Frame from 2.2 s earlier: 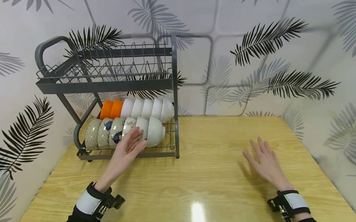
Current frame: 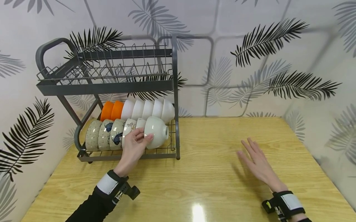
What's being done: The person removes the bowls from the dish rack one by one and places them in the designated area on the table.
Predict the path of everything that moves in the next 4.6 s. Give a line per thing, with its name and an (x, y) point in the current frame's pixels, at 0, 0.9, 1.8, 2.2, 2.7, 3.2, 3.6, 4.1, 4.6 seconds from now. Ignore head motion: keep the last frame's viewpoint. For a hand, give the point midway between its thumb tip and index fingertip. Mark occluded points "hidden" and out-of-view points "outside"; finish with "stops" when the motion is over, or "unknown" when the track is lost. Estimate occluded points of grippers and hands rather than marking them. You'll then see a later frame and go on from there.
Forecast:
plain pale bowl with dark rim: (156, 132) (162, 138) (180, 153) (187, 158) (193, 163) (196, 164) (203, 161) (215, 153) (217, 135)
left hand: (155, 130) (159, 141) (174, 164) (181, 168) (186, 171) (186, 171) (188, 167) (184, 168) (184, 170)
right hand: (236, 143) (230, 142) (210, 151) (202, 161) (196, 173) (199, 177) (206, 173) (215, 164) (216, 144)

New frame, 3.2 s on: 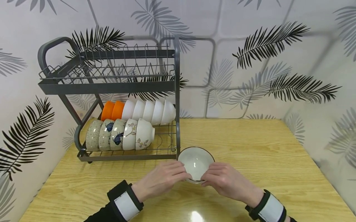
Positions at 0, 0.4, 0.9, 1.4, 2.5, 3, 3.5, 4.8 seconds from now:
plain pale bowl with dark rim: (196, 165) (204, 162) (216, 154) (218, 136) (218, 132) stops
left hand: (186, 172) (189, 168) (184, 169) (185, 171) (184, 168) (183, 158) (171, 145) (145, 131)
right hand: (199, 178) (207, 174) (216, 165) (216, 146) (216, 138) (219, 139) (222, 139) (223, 142)

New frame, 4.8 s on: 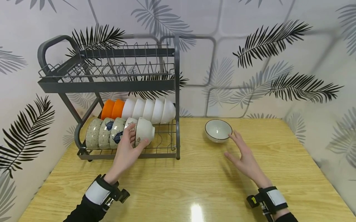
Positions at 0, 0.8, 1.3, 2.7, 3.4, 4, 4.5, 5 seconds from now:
white bowl with brown branch pattern: (145, 133) (145, 132) (145, 133) (150, 134) (161, 136) (173, 147) (188, 156) (195, 157)
left hand: (145, 129) (146, 129) (146, 130) (150, 134) (161, 146) (170, 158) (180, 167) (185, 167)
right hand: (223, 142) (223, 143) (223, 143) (224, 145) (223, 145) (213, 148) (202, 156) (198, 171)

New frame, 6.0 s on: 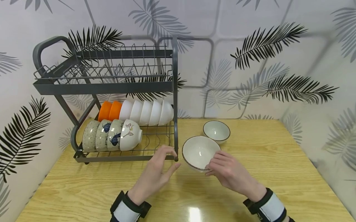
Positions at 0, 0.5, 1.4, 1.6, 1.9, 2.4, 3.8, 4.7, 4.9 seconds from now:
white bowl with brown branch pattern: (201, 154) (209, 144) (218, 128) stops
left hand: (179, 156) (181, 160) (182, 162) (182, 162) (182, 162) (182, 162) (145, 139) (129, 134) (129, 134)
right hand: (205, 167) (211, 157) (215, 137) (213, 138) (212, 138) (215, 137) (221, 137) stops

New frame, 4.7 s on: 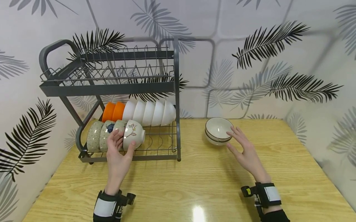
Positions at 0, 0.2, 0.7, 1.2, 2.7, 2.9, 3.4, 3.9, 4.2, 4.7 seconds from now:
white bowl with pink flower pattern: (133, 135) (133, 135) (134, 135) (135, 134) (153, 130) (158, 133) (176, 140) (186, 147) (190, 149) (192, 148)
left hand: (132, 135) (132, 135) (136, 132) (136, 133) (153, 135) (160, 140) (178, 152) (186, 159) stops
right hand: (224, 136) (224, 136) (224, 135) (224, 135) (219, 135) (216, 137) (200, 145) (193, 154) (194, 162) (194, 162)

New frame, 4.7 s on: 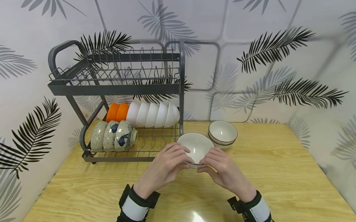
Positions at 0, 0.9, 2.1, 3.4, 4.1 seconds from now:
white bowl with pink flower pattern: (196, 150) (212, 135) (225, 126) stops
left hand: (191, 161) (190, 150) (189, 150) (190, 152) (186, 148)
right hand: (197, 164) (210, 149) (219, 136) (222, 137) (219, 140)

